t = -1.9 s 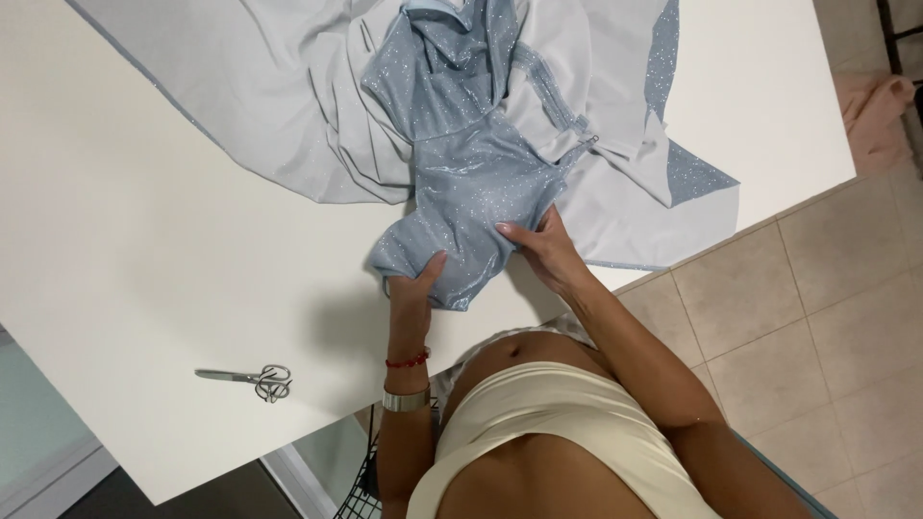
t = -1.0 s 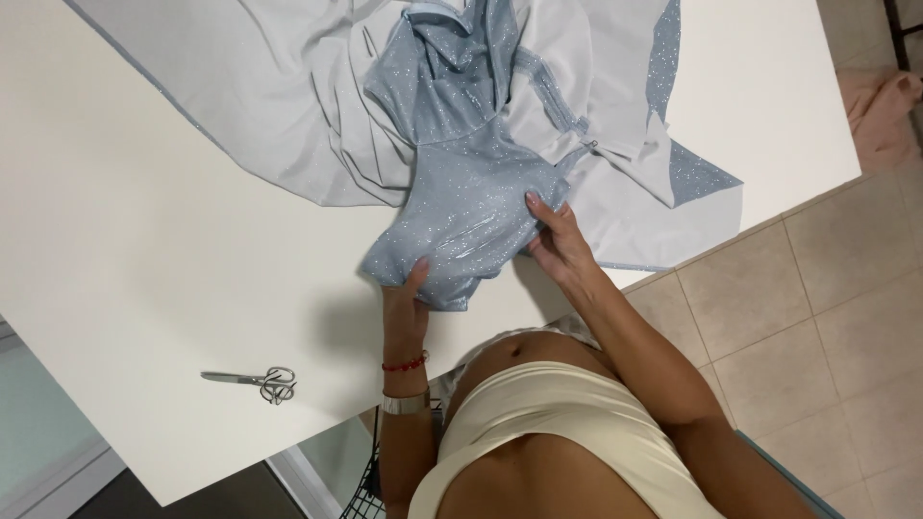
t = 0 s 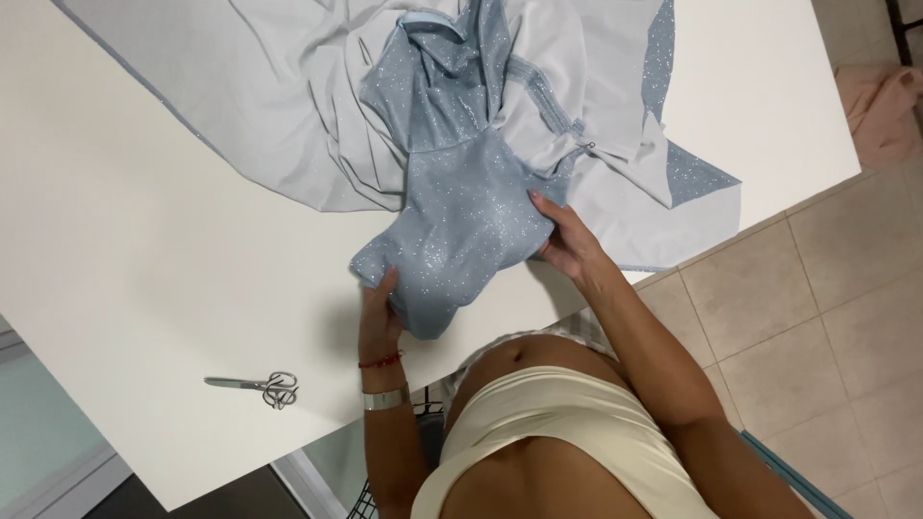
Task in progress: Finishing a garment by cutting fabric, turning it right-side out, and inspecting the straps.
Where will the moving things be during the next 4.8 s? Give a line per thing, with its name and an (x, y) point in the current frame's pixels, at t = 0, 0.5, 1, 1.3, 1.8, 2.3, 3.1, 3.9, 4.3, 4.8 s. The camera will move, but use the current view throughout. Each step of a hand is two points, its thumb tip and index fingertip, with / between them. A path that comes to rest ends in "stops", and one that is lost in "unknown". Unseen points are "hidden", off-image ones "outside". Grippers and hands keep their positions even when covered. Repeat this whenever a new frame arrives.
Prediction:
left hand: (392, 262)/(393, 243) (385, 272)/(356, 249) (351, 288)/(330, 275) (373, 295)/(372, 290) (465, 247)/(439, 216) (459, 248)/(427, 217) (440, 329)/(417, 321) (443, 343)/(434, 338) (431, 320)/(421, 310) (436, 320)/(432, 315)
right hand: (533, 188)/(524, 195) (545, 194)/(555, 186) (579, 155)/(617, 122) (597, 166)/(631, 142) (467, 231)/(450, 209) (466, 230)/(452, 216) (461, 312)/(459, 316) (419, 303)/(432, 293) (428, 299)/(441, 297) (453, 255)/(462, 260)

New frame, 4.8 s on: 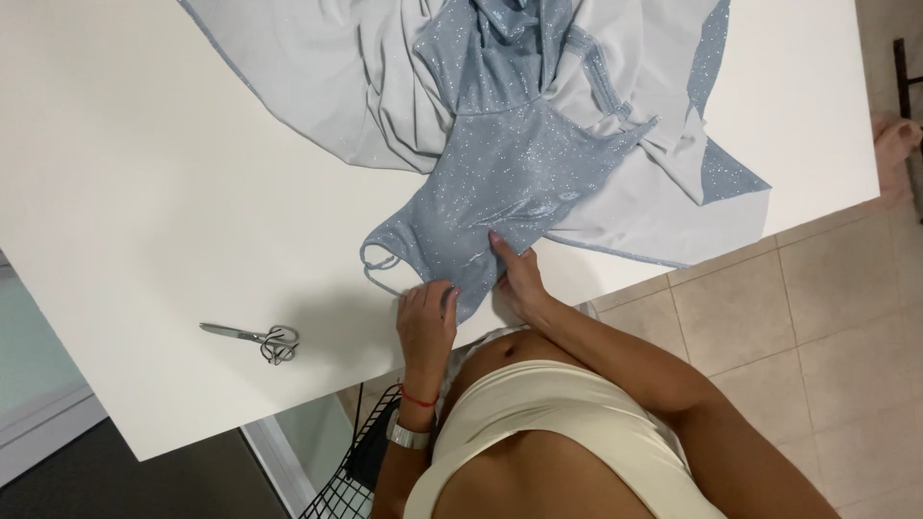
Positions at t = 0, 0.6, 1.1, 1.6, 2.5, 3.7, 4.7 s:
left hand: (458, 292)/(454, 286) (481, 277)/(478, 244) (502, 230)/(494, 194) (502, 201)/(504, 168) (519, 157)/(520, 152) (475, 232)/(474, 202) (402, 250)/(388, 224)
right hand: (486, 227)/(492, 235) (541, 217)/(550, 215) (550, 206)/(547, 212) (558, 216)/(557, 216) (562, 228)/(567, 213) (631, 157)/(633, 161) (684, 135)/(688, 130)

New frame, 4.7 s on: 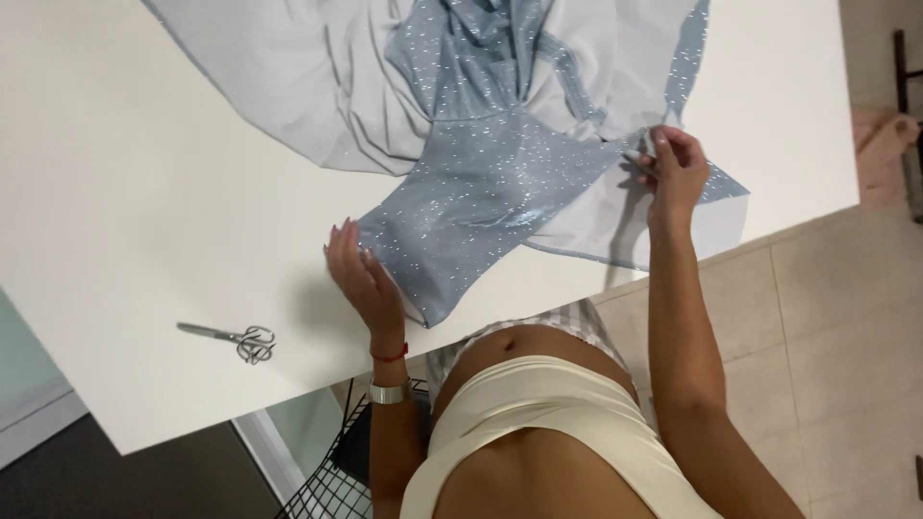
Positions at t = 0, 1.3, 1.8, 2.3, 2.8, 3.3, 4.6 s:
left hand: (370, 250)/(356, 224) (330, 279)/(315, 253) (321, 272)/(311, 253) (250, 277)/(263, 260) (244, 302)/(247, 278) (411, 321)/(414, 309) (313, 278)/(320, 272)
right hand: (657, 136)/(661, 131) (365, 317)/(365, 312) (372, 317)/(362, 309) (399, 284)/(373, 274) (421, 317)/(413, 307) (414, 318)/(413, 311) (376, 303)/(369, 287)

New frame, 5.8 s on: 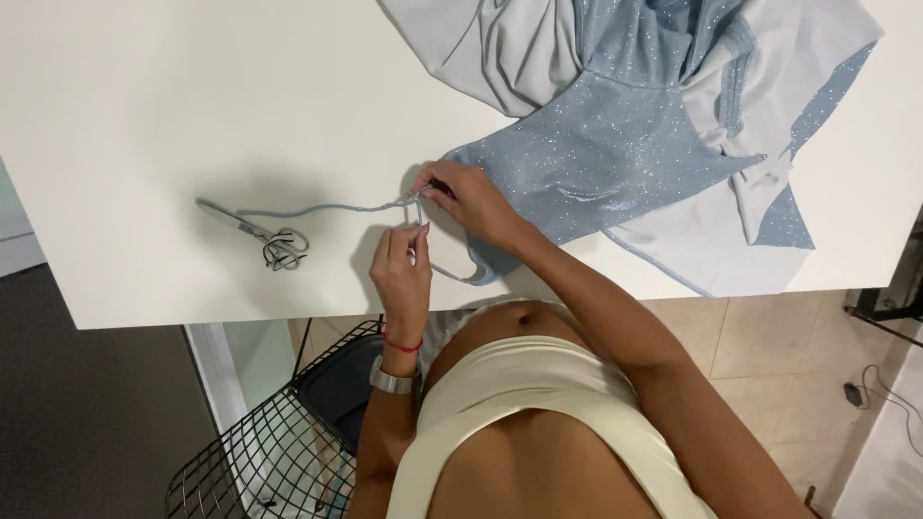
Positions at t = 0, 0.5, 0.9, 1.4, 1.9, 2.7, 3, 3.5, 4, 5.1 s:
left hand: (425, 228)/(420, 233) (413, 203)/(404, 198) (413, 195)/(409, 202) (411, 183)/(409, 194) (413, 172)/(409, 185) (410, 180)/(409, 188) (399, 186)/(402, 188) (406, 193)/(411, 191) (420, 189)/(419, 186) (315, 222)/(323, 219)
right hand: (423, 196)/(420, 190) (421, 200)/(418, 193) (424, 224)/(431, 210) (453, 276)/(451, 273) (474, 301)/(473, 296) (471, 293)/(462, 280) (469, 272)/(461, 252) (426, 194)/(413, 176) (427, 193)/(428, 174) (435, 189)/(430, 183)

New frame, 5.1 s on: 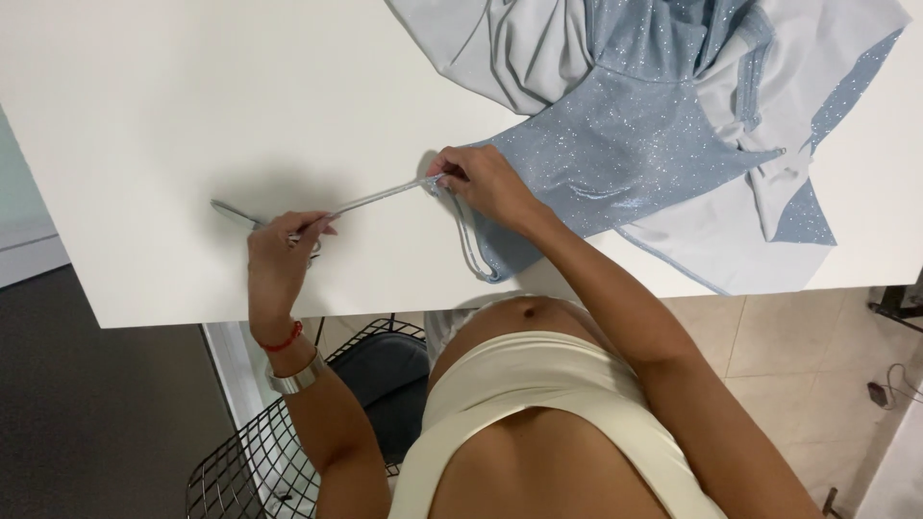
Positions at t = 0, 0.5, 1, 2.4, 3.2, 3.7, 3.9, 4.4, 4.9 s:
left hand: (326, 219)/(333, 215) (273, 241)/(281, 238) (241, 249)/(252, 241) (339, 199)/(332, 179) (444, 179)/(439, 176) (405, 210)/(403, 214) (401, 214)/(400, 217) (414, 225)/(415, 228) (400, 240)/(403, 250)
right hand: (444, 184)/(439, 178) (448, 184)/(443, 173) (448, 178)/(443, 169) (452, 175)/(435, 157) (454, 173)/(444, 164) (469, 137)/(458, 128) (462, 160)/(444, 150) (415, 185)/(436, 186) (501, 63)/(514, 105)

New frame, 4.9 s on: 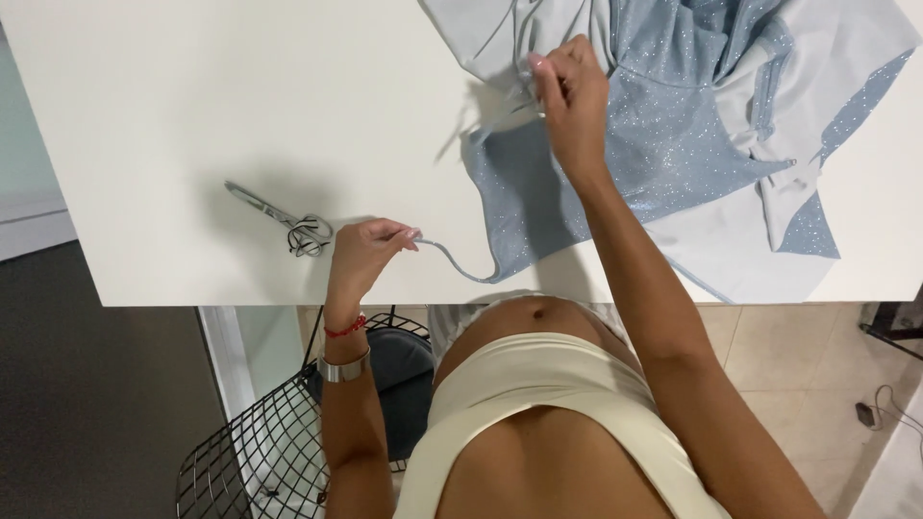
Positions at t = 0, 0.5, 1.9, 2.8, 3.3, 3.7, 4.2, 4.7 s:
sparkly light blue dress: (663, 92) (664, 93) (670, 112) (632, 122) (639, 142) (649, 139) (638, 111) (636, 98)
left hand: (417, 230)/(418, 240) (406, 228)/(406, 225) (427, 277)/(433, 275) (415, 243)/(415, 235) (367, 198)/(368, 185) (358, 180)/(355, 166) (399, 140)/(394, 138) (388, 134)/(395, 126)
right hand: (533, 57)/(542, 100) (457, 209)/(457, 198) (502, 288)/(504, 280) (445, 291)/(452, 264) outside unknown

